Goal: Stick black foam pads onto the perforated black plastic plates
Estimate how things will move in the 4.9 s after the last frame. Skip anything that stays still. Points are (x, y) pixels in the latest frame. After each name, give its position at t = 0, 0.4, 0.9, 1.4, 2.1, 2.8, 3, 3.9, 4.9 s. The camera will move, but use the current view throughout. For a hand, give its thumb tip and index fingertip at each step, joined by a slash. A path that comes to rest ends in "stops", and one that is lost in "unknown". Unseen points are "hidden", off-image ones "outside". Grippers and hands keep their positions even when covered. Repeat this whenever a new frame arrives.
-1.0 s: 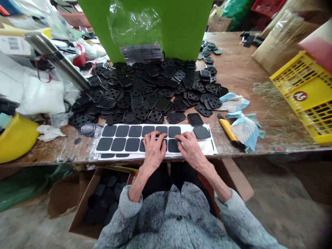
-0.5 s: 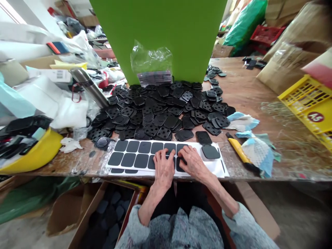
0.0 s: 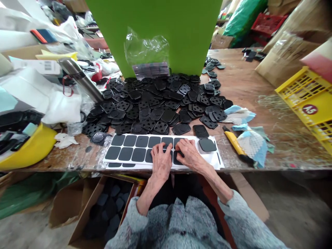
black foam pad: (177, 158) (178, 159) (198, 149) (197, 156) (193, 162) (187, 168) (184, 170) (179, 165) (180, 168)
perforated black plastic plate: hidden hidden hidden (171, 115) (172, 148) (172, 153) (173, 153) (174, 151) (176, 153)
left hand: (168, 153)/(171, 144) (167, 152)/(171, 144) (169, 140)/(170, 134) (168, 120)/(168, 115) (165, 142)/(178, 145) (165, 143)/(178, 146) (166, 143)/(179, 145) (166, 144)/(179, 146) (168, 145)/(181, 148)
right hand: (181, 153)/(178, 153) (181, 153)/(177, 153) (207, 151)/(206, 152) (206, 159)/(203, 158) (203, 164)/(202, 160) (198, 168)/(196, 164) (195, 170)/(194, 167) (190, 165)/(188, 168) (190, 166)/(190, 171)

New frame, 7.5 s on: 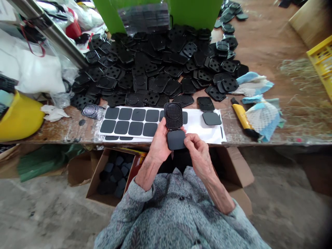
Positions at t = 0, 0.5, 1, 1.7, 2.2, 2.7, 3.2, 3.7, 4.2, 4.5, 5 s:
black foam pad: (176, 140) (174, 140) (195, 121) (199, 110) stops
black foam pad: (185, 118) (185, 118) (185, 118) (185, 118) (177, 114) (176, 115) (206, 118) (210, 132) (199, 132) (198, 136) (197, 137)
perforated black plastic plate: (174, 127) (172, 127) (195, 109) (191, 105) stops
perforated black plastic plate: hidden hidden hidden hidden hidden hidden hidden (154, 76) (162, 114) (165, 120) (168, 118)
left hand: (166, 118)/(181, 122) (164, 119)/(180, 121) (159, 118)/(164, 114) (171, 123)/(170, 112) (171, 123)/(169, 111) (171, 123)/(170, 112) (160, 93)/(157, 83) (156, 82)/(156, 75) (152, 101)/(168, 103) (159, 109)/(160, 106) (162, 111)/(167, 110)
right hand: (187, 140)/(186, 143) (185, 142)/(184, 143) (203, 118)/(202, 120) (180, 115)/(175, 113) (179, 111)/(176, 111) (182, 114)/(178, 117) (211, 121)/(210, 117) (216, 134)/(213, 135) (209, 134)/(208, 136) (209, 137)/(208, 136) (208, 138)/(209, 138)

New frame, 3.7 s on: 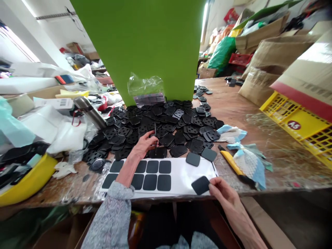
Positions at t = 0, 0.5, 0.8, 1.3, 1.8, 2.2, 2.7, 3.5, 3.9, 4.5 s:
black foam pad: (201, 185) (190, 186) (192, 190) (192, 191) (196, 189) (196, 188) (196, 182) stops
perforated black plastic plate: (156, 136) (162, 167) (165, 173) (167, 171) (169, 173) (170, 175) (166, 175) (149, 206) (153, 225) (148, 238)
left hand: (157, 141)/(157, 135) (154, 157)/(167, 157) (160, 163)/(160, 160) (162, 164)/(166, 163) (165, 166)/(174, 167) (160, 163)/(174, 168) (153, 164)/(170, 163) (141, 195)/(155, 198) (154, 223)/(158, 222) (148, 237)/(152, 229)
right hand: (210, 185)/(209, 185) (203, 186)/(203, 188) (204, 189)/(204, 189) (204, 191)/(205, 191) (205, 187)/(208, 194) (205, 188)/(206, 194) (203, 182)/(204, 185) (170, 234)/(162, 226) (175, 239)/(169, 243) (173, 244)/(170, 241)

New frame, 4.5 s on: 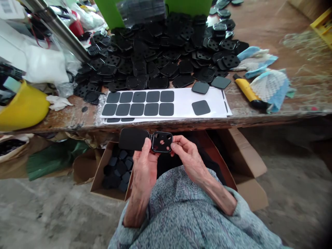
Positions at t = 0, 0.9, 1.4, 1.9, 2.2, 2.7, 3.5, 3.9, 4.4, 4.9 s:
perforated black plastic plate: (149, 140) (230, 149) hidden hidden hidden hidden hidden hidden hidden hidden
perforated black plastic plate: hidden hidden hidden hidden hidden hidden hidden (160, 75) (153, 125) (172, 140)
left hand: (149, 139)/(153, 135) (178, 148)/(177, 147) (178, 147)/(177, 146) (177, 146)/(176, 148) (176, 126)/(179, 126) (171, 109)/(171, 101) (169, 109)/(170, 102) (167, 108)/(168, 101) (149, 121)/(150, 112) (165, 137)/(169, 130)
right hand: (173, 145)/(171, 143) (240, 151)/(237, 150) unknown

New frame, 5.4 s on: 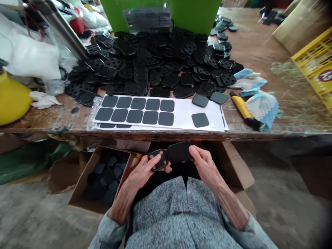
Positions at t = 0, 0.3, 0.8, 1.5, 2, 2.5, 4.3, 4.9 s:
perforated black plastic plate: (169, 156) (168, 157) (174, 160) (188, 153) (180, 162) (178, 171) hidden (182, 133)
blue and white cloth: (263, 109) (263, 109) (263, 109) (320, 95) (188, 145) (175, 152) (239, 106) (239, 106)
grey-green cloth: (278, 110) (278, 110) (278, 110) (278, 110) (278, 110) (278, 110) (272, 98) (276, 107)
left hand: (162, 155)/(168, 157) (160, 156)/(165, 157) (171, 160)/(169, 155) (187, 155)/(185, 149) (180, 158)/(182, 155) (181, 163)/(184, 158) unknown
right hand: (190, 148)/(182, 154) (192, 148)/(182, 152) (215, 137)/(206, 142) outside (197, 159)/(188, 149) (187, 158)/(178, 148) (269, 91)/(271, 85) (264, 117)/(273, 110)

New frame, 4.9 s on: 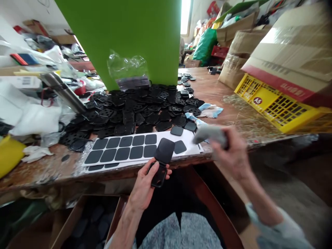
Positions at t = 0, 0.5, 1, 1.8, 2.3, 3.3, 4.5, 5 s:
black foam pad: (179, 147) (179, 147) (179, 147) (179, 147) (179, 147) (179, 147) (179, 147) (187, 153)
perforated black plastic plate: (162, 163) (155, 180) (155, 188) (155, 179) (159, 176) (157, 179) (154, 141) (153, 142)
grey-green cloth: (210, 134) (162, 147) (150, 157) (214, 115) (224, 127) stops
left hand: (161, 164)/(161, 158) (153, 179)/(158, 172) (155, 182)/(160, 177) (150, 181)/(153, 177) (140, 175)/(156, 169) (140, 181)/(151, 181) (153, 139)/(159, 138) (153, 140)/(158, 139)
right hand: (211, 141)/(214, 135) (162, 151)/(163, 143) (149, 164)/(150, 158) (207, 122)/(211, 117) (178, 164)/(175, 163) (174, 174)/(172, 173) (183, 143)/(181, 141) (195, 154)/(194, 154)

